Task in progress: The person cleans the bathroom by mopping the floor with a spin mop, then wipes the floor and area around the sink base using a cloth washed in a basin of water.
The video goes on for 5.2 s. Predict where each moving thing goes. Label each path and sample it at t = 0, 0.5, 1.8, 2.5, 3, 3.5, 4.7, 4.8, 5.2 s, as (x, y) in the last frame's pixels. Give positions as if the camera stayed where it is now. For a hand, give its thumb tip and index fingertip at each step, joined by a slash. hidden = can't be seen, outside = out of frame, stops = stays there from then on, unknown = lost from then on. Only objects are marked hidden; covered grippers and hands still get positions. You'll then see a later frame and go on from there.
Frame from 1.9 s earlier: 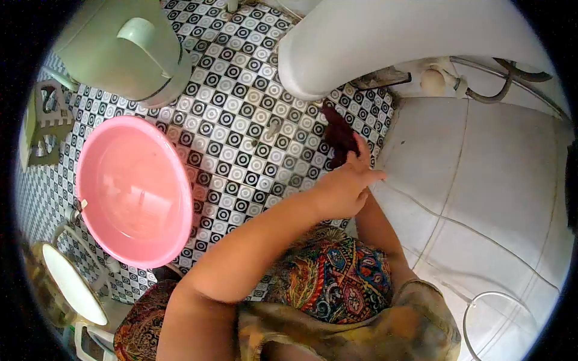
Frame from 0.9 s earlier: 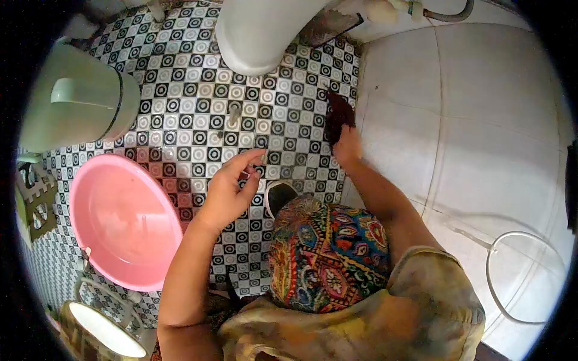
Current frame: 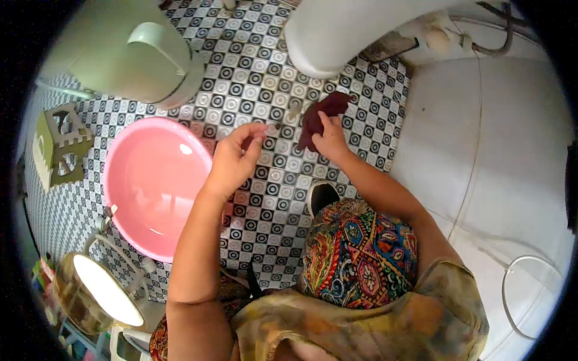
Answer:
dark red cloth: (321, 116) (354, 126) (307, 142) (285, 163) stops
small grey clump of debris: (294, 110) (294, 110) (294, 110) (252, 107) (250, 68) (246, 107) hidden hidden (301, 85)
left hand: (260, 138)/(263, 128) (221, 174)/(227, 165) (147, 288)/(148, 282) (139, 271)/(141, 266) (145, 272)/(147, 266) (147, 277)/(149, 272) (145, 275)/(147, 270) (144, 275)/(146, 270) (144, 272)/(145, 266)
right hand: (320, 135)/(325, 113) (345, 149)/(360, 127) (298, 157)/(301, 129) (240, 109)/(235, 103) (217, 84)/(218, 75) (234, 115)/(233, 111) (278, 93)/(282, 90) (273, 97)/(277, 94) (295, 73)/(295, 76)

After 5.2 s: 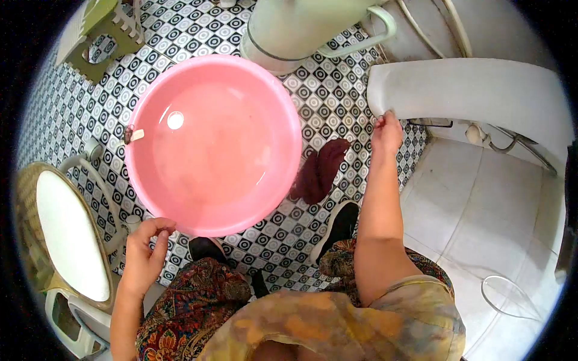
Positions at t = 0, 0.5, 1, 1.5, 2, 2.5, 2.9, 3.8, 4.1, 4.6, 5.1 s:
dark red cloth: (321, 171) (321, 171) (321, 171) (321, 171) (321, 171) (321, 171) (321, 171) (315, 170) (326, 161) (385, 137) (309, 100)
small grey clump of debris: (377, 119) (266, 104) (129, 124) (125, 138) (129, 136) stops
left hand: (164, 234)/(169, 226) (156, 230)/(159, 221) (125, 197)/(122, 179) (118, 154)/(109, 145) (127, 140)/(123, 137) (127, 139)/(122, 135) (113, 144)/(115, 139) (118, 181)/(119, 173) (122, 186)/(124, 179) (114, 201)/(114, 193) (116, 194)/(117, 186)
right hand: (387, 111)/(385, 113) (255, 110)/(256, 99) (127, 128)/(127, 123) (131, 139)/(122, 134) (140, 145)/(123, 131) (202, 70)/(185, 69) (228, 75)/(195, 78) (330, 157)/(347, 146) (340, 163)/(348, 156) (382, 133)/(396, 133) (333, 115)/(331, 102)

